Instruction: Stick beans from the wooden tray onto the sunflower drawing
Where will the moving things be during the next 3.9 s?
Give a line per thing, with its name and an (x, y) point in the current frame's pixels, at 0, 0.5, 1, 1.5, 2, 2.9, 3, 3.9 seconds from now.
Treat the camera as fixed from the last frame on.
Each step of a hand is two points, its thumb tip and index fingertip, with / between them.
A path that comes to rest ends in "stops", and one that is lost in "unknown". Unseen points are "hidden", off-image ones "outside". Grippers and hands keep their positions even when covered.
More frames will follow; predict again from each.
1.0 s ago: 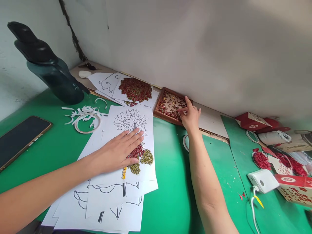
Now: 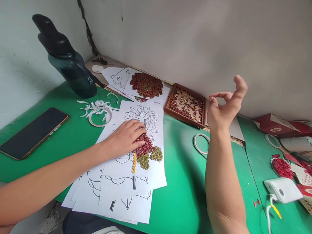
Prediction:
small red bean: (210, 98) (225, 100) (154, 126) (146, 137) (147, 135) hidden hidden hidden
left hand: (144, 140)/(147, 133) (144, 143)/(148, 136) (145, 138)/(149, 133) (144, 137)/(145, 137) (143, 135)/(143, 138) (145, 142)/(145, 144) (146, 144)/(146, 145) (143, 157)/(138, 156)
right hand: (209, 102)/(230, 77) (230, 100)/(284, 72) (155, 127)/(151, 107) (144, 138)/(145, 108) (149, 136)/(144, 112) (149, 145)/(140, 120) (150, 147)/(139, 122) (155, 158)/(134, 134)

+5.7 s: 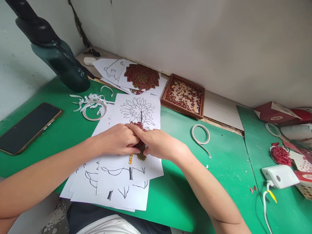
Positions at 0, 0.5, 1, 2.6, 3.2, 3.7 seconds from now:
left hand: (140, 147)/(130, 148) (139, 148)/(131, 148) (141, 148)/(128, 147) (141, 141)/(148, 139) (141, 142)/(149, 138) (141, 139)/(145, 138)
right hand: (147, 148)/(128, 125) (147, 147)/(128, 125) (171, 114)/(166, 95) unknown

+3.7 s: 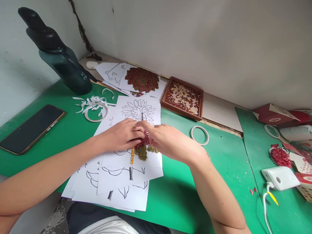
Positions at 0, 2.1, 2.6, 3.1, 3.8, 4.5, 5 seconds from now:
left hand: (141, 140)/(145, 139) (139, 135)/(140, 138) (138, 135)/(141, 137) (140, 138)/(142, 137) (140, 152)/(145, 138) (138, 134)/(147, 129) (139, 146)/(148, 133)

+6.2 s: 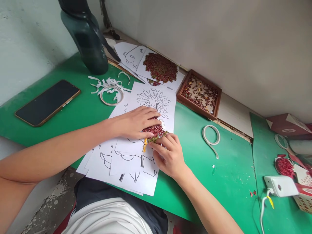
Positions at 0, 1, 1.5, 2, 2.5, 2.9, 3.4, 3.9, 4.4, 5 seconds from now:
sunflower drawing with red, green and yellow beans: (150, 121) (150, 121) (150, 121) (154, 129) (165, 121) (166, 124) (168, 122) (174, 118) (170, 120) (168, 123)
left hand: (153, 133)/(161, 124) (158, 147)/(169, 129) (156, 137)/(165, 118) (157, 137)/(168, 119) (153, 111)/(149, 82) (161, 115)/(160, 107) (160, 117)/(157, 101) (161, 116)/(163, 107) (155, 112)/(159, 101) (160, 146)/(171, 134)
right hand: (158, 146)/(149, 144) (170, 144)/(163, 139) (182, 127)/(192, 113) (175, 127)/(173, 124) (188, 126)/(187, 123) (192, 125)/(193, 121) (192, 125)/(193, 124) (197, 127)/(201, 122) (194, 125)/(201, 117) (188, 127)/(195, 117)

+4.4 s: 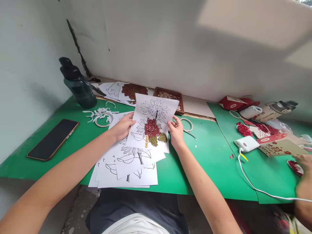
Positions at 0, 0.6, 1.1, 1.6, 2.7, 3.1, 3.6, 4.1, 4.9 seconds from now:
left hand: (139, 120)/(140, 113) (150, 143)/(155, 133) (149, 141)/(154, 134) (148, 139)/(153, 132) (149, 136)/(153, 132) (147, 128)/(152, 123) (142, 127)/(146, 127) (138, 125)/(143, 123) (109, 111)/(109, 112)
right hand: (167, 120)/(171, 115) (165, 124)/(167, 116) (182, 106)/(180, 101) (181, 102)/(177, 103) (168, 123)/(166, 124) (168, 126)/(166, 125) (160, 126)/(157, 127) (161, 127)/(159, 128) (165, 126)/(163, 125)

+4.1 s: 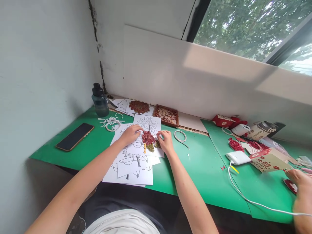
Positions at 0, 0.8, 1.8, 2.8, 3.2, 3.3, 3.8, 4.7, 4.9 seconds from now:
left hand: (140, 131)/(144, 130) (118, 119)/(118, 121) (115, 117)/(117, 117) (150, 140)/(153, 136) stops

